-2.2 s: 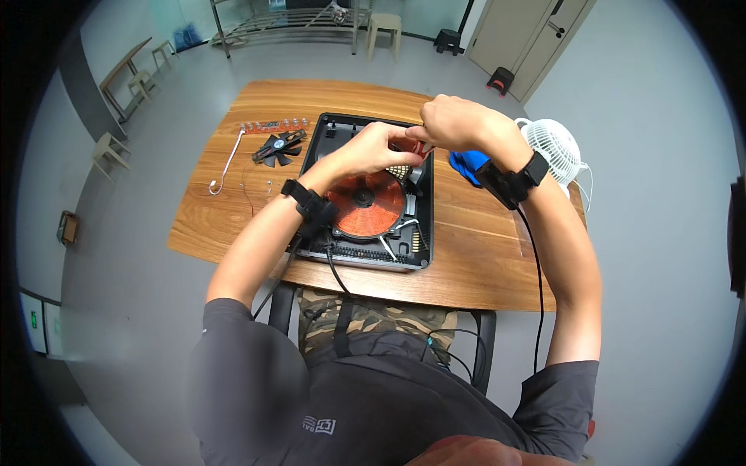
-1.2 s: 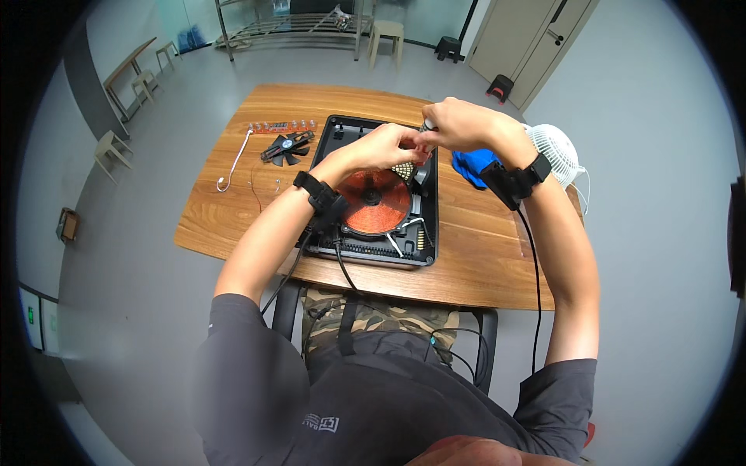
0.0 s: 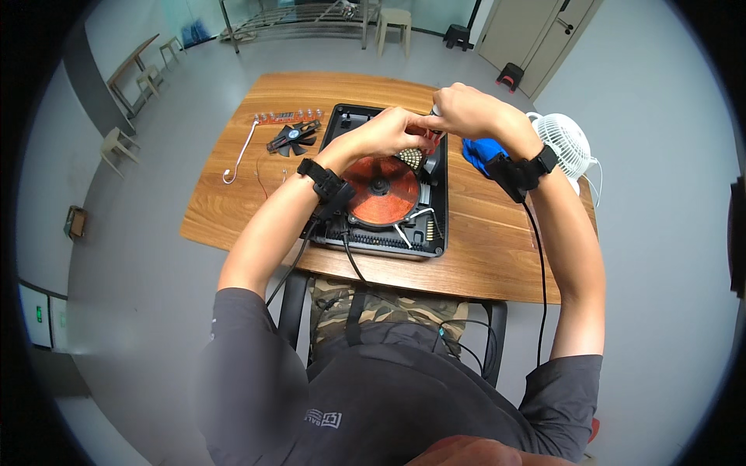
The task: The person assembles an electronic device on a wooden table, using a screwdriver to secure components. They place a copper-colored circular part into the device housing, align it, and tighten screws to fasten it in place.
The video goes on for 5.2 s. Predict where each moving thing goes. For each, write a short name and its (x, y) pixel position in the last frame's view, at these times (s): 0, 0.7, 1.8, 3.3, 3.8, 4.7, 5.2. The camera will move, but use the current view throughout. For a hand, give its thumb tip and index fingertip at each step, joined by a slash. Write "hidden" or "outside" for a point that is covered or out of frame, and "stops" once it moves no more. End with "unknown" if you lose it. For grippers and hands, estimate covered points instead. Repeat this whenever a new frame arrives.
red-handled screwdriver: (432, 133) (444, 138) (497, 178) (477, 204) (477, 207) (489, 216) (489, 216)
black cooling fan with bracket and wire: (293, 137) (293, 137) (293, 137) (293, 137) (294, 136) (294, 102) (350, 104)
left hand: (429, 146)/(435, 140) (444, 148)/(442, 137) (278, 140)/(277, 133) (274, 160)/(273, 146) (277, 145)/(275, 131) (273, 115)/(274, 102) (319, 109)/(324, 94)
right hand: (420, 120)/(452, 122) (453, 140)/(465, 130) (489, 186)/(501, 192) (479, 206)/(498, 216) (475, 190)/(491, 195) (456, 178)/(470, 183) (460, 172)/(474, 175)

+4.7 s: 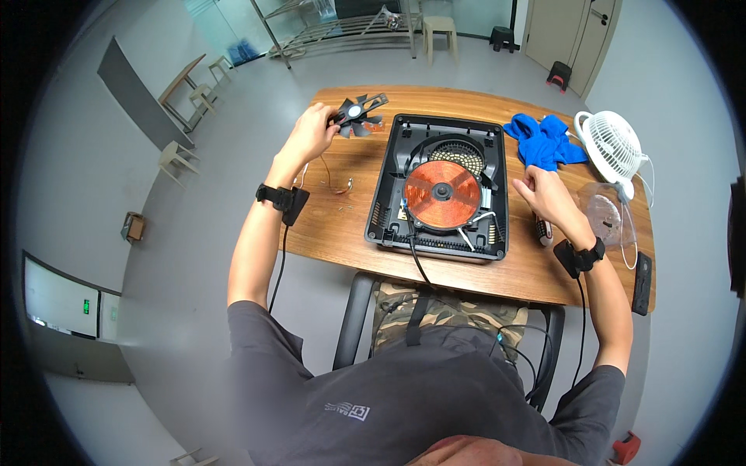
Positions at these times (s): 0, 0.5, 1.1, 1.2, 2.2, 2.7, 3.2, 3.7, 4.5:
black cooling fan with bracket and wire: (356, 114) (406, 114) (457, 140) (456, 140) (455, 154) stops
left hand: (336, 127)/(335, 115) (380, 120)/(383, 106) (433, 140)/(439, 126) (432, 143)/(437, 129) (431, 158)/(437, 145) (426, 160)/(436, 148) (420, 159)/(436, 147) (404, 153)/(417, 146) (415, 161)/(427, 149)
right hand: (515, 182)/(529, 187) (518, 176)/(531, 179) (494, 154)/(495, 137) (490, 154)/(491, 137) (488, 161)/(484, 150) (487, 165)/(485, 155) stops

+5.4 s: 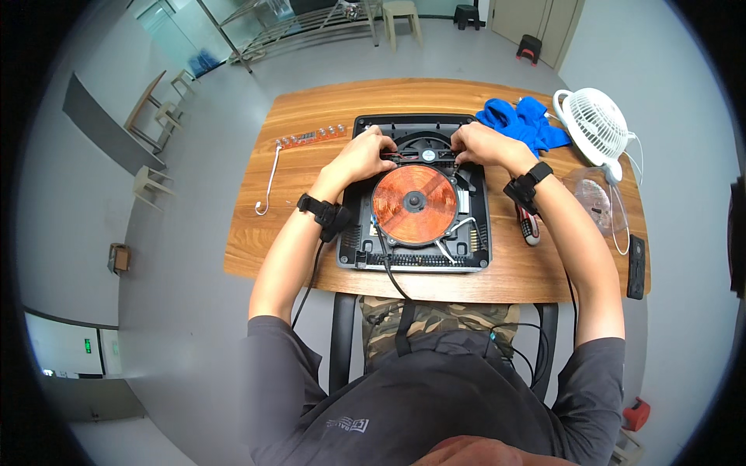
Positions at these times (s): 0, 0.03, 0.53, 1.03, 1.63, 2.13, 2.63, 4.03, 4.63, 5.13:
left hand: (391, 166)/(392, 150) (392, 167)/(392, 150) (385, 159)/(387, 151) (366, 163)/(368, 159) (360, 179)/(362, 173) (359, 187)/(361, 174) (361, 192)/(361, 177) (332, 242)/(345, 235) (344, 225)/(346, 219) (359, 226)/(359, 222)
right hand: (458, 163)/(457, 151) (458, 163)/(457, 151) (456, 162)/(455, 152) (456, 162)/(453, 151) (456, 163)/(450, 150) (457, 161)/(450, 149) (456, 161)/(454, 152) (456, 158)/(454, 150) (458, 159)/(455, 149) (394, 160)/(386, 157)

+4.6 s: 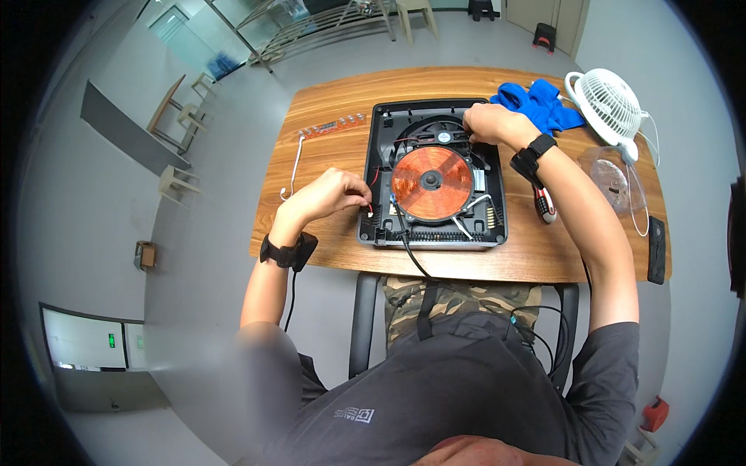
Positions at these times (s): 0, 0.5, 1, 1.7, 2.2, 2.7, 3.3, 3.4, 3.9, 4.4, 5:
black cooling fan with bracket and wire: (443, 136) hidden hidden hidden hidden (384, 146) stops
left hand: (365, 205)/(367, 200) (380, 207)/(379, 203) (380, 203)/(379, 199) (379, 196)/(378, 192) (378, 197)/(377, 192) (382, 194)/(379, 191) (388, 188)/(382, 189) (388, 188)/(382, 189) (387, 190)/(381, 189) (391, 199)/(391, 192) (392, 200)/(387, 196)
right hand: (474, 141)/(472, 132) (412, 144)/(405, 142) (403, 155)/(404, 153) (396, 161)/(393, 162) (395, 169)/(395, 167) (397, 168)/(391, 162) (402, 180)/(402, 182) (401, 182)/(399, 185) (401, 187)/(400, 190) stops

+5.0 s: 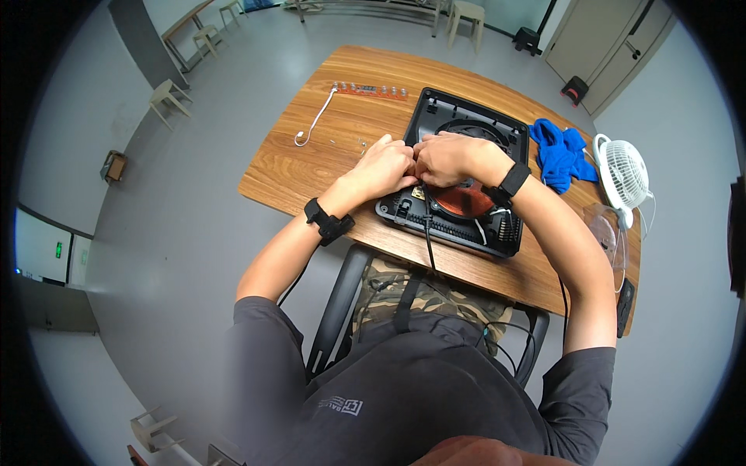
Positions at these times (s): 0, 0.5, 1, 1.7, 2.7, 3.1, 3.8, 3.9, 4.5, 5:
red-handled screwdriver: (547, 187) (547, 187) (547, 187) (547, 187) (547, 187) (547, 187) (549, 214) stops
left hand: (412, 183)/(409, 177) (409, 181)/(407, 172) (407, 183)/(408, 173) (412, 178)/(408, 176) (374, 110)/(376, 105) (351, 139)/(351, 135) (352, 141)/(351, 137) (357, 141)/(357, 138) (368, 146)/(369, 142) (367, 134)/(369, 134)
right hand: (425, 177)/(427, 178) (420, 179)/(424, 172) (420, 178)/(425, 174) (504, 148)/(502, 143) (513, 164)/(512, 154) (537, 166)/(542, 152) (538, 223)/(560, 230) (539, 223)/(559, 233) (542, 220)/(552, 231) (543, 216)/(549, 228)

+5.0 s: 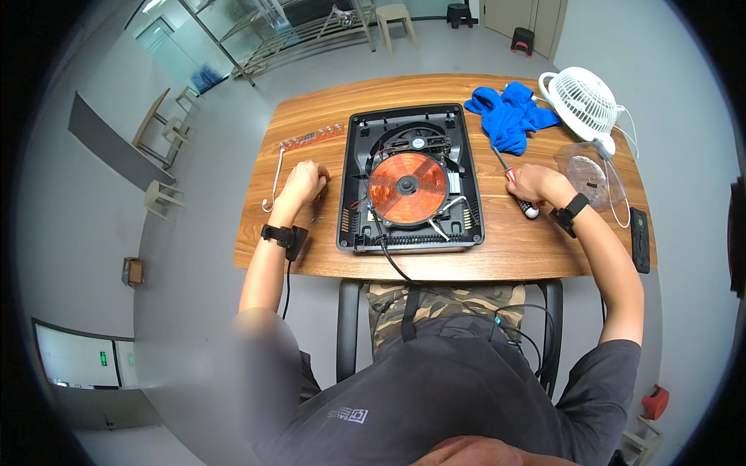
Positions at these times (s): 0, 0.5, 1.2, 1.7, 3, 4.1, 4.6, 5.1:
red-handled screwdriver: (513, 181) (513, 179) (512, 179) (514, 179) (513, 179) (517, 177) (499, 118) (481, 125)
left hand: (322, 178)/(325, 176) (322, 184)/(323, 182) (306, 189)/(306, 185) (317, 190)/(317, 183) (323, 161)/(318, 161) (365, 149)/(366, 151) (425, 114)/(428, 117) (427, 118)/(429, 118)
right hand: (512, 184)/(526, 192) (511, 182)/(531, 194) (511, 181)/(530, 193) (511, 180)/(530, 190) (511, 183)/(529, 192) (521, 190)/(537, 193) (504, 134)/(507, 127) (488, 133)/(485, 124)

